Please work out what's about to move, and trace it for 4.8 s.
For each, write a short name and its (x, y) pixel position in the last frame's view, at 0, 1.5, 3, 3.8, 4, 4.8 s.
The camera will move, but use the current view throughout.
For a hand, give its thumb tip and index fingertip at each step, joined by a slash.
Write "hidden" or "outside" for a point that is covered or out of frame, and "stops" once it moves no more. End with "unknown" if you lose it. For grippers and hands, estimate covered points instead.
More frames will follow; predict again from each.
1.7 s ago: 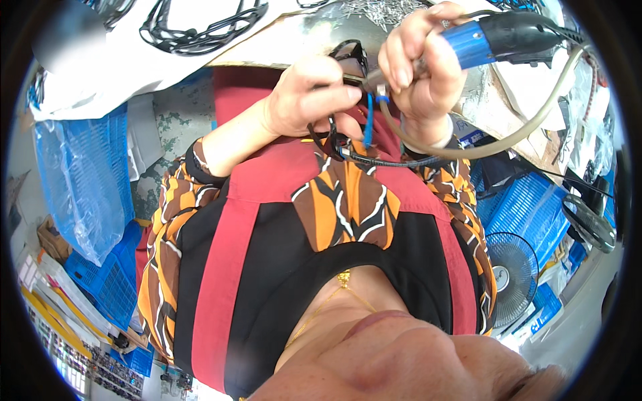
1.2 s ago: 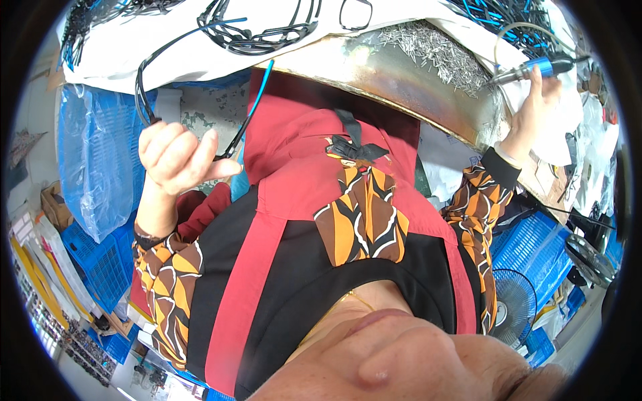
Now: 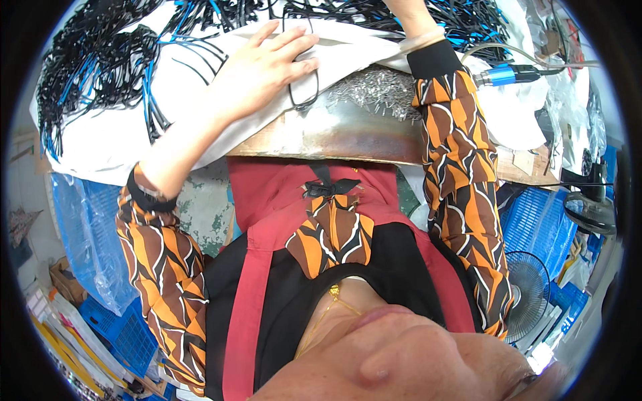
black eyeglass front frame: (300, 65) (346, 196) (340, 174) (343, 190) stops
black and blue temple arm: hidden hidden hidden (426, 114) (417, 114) (377, 125)
left hand: (288, 70)/(311, 55) (349, 204)/(379, 203) (337, 74)/(379, 92) (343, 139)/(376, 166) stops
right hand: outside outside outside (392, 110)/(397, 99) (384, 115)/(389, 107) (367, 120)/(374, 105)

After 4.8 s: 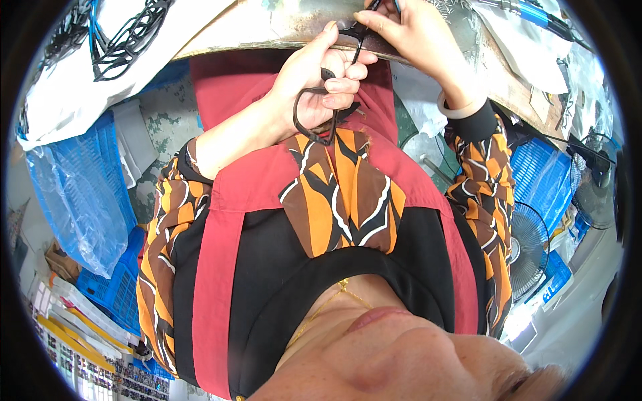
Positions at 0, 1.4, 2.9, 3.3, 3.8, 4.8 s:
blue and black electric screwdriver: (532, 15) (532, 15) (530, 4) (498, 0) (505, 11) (512, 37)
black eyeglass front frame: (332, 83) (322, 62) (283, 62) (320, 103) (319, 97) (322, 107)
black and blue temple arm: (375, 7) (405, 100) (134, 88) (212, 65) (211, 67) (203, 67)
black and blue temple arm: hidden (441, 15) outside (348, 2) (342, 1) (341, 5)
left hand: (331, 25)/(373, 61) (335, 81)/(309, 63) outside/(329, 4) (359, 55)/(371, 74) (357, 49)/(374, 70) (357, 47)/(378, 73)
right hand: outside outside outside outside outside (511, 20)/(523, 10)

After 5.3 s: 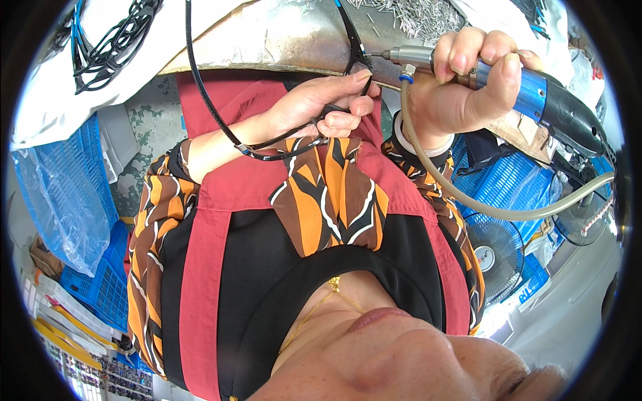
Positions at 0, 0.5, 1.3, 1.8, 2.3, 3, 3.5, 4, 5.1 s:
blue and black electric screwdriver: (517, 88) (505, 54) (509, 28) (507, 27) (496, 33) (537, 50) (553, 86) stops
black eyeglass front frame: (316, 122) (315, 112) (315, 83) (315, 89) (324, 91) (129, 164) (130, 121) hidden hidden
black and blue temple arm: (196, 75) (204, 72) (365, 180) (367, 181) (378, 175) (50, 124) (57, 102) hidden hidden
black and blue temple arm: (345, 20) (350, 16) (409, 95) (406, 91) (358, 106) (189, 75) (174, 43) hidden hidden
stack of assembled glasses: (110, 52) (110, 52) (110, 52) (110, 52) (110, 52) (110, 52) (110, 52) (142, 19) hidden
left hand: (358, 67)/(376, 96) (357, 60)/(369, 85) (335, 95)/(346, 86) (338, 102)/(349, 98) (342, 97)/(350, 95) (182, 140)/(160, 146) (181, 90)/(165, 94) (182, 43)/(149, 8) unknown
right hand: (516, 68)/(531, 59) (497, 11)/(480, 8) outside outside outside (541, 52)/(568, 73) (519, 37)/(552, 44) outside unknown

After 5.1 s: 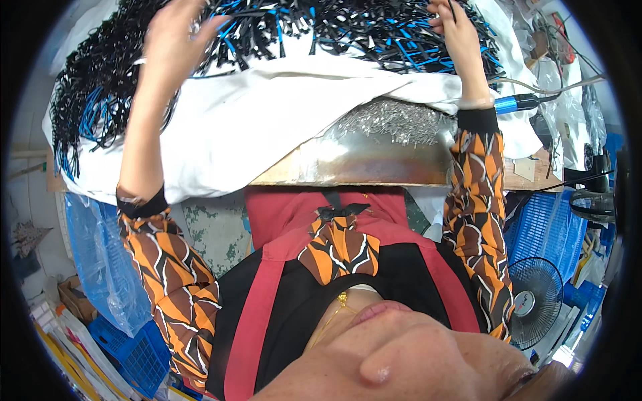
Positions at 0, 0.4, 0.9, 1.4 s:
stack of assembled glasses: (129, 133) (92, 131) stops
left hand: (216, 6)/outside outside outside unknown

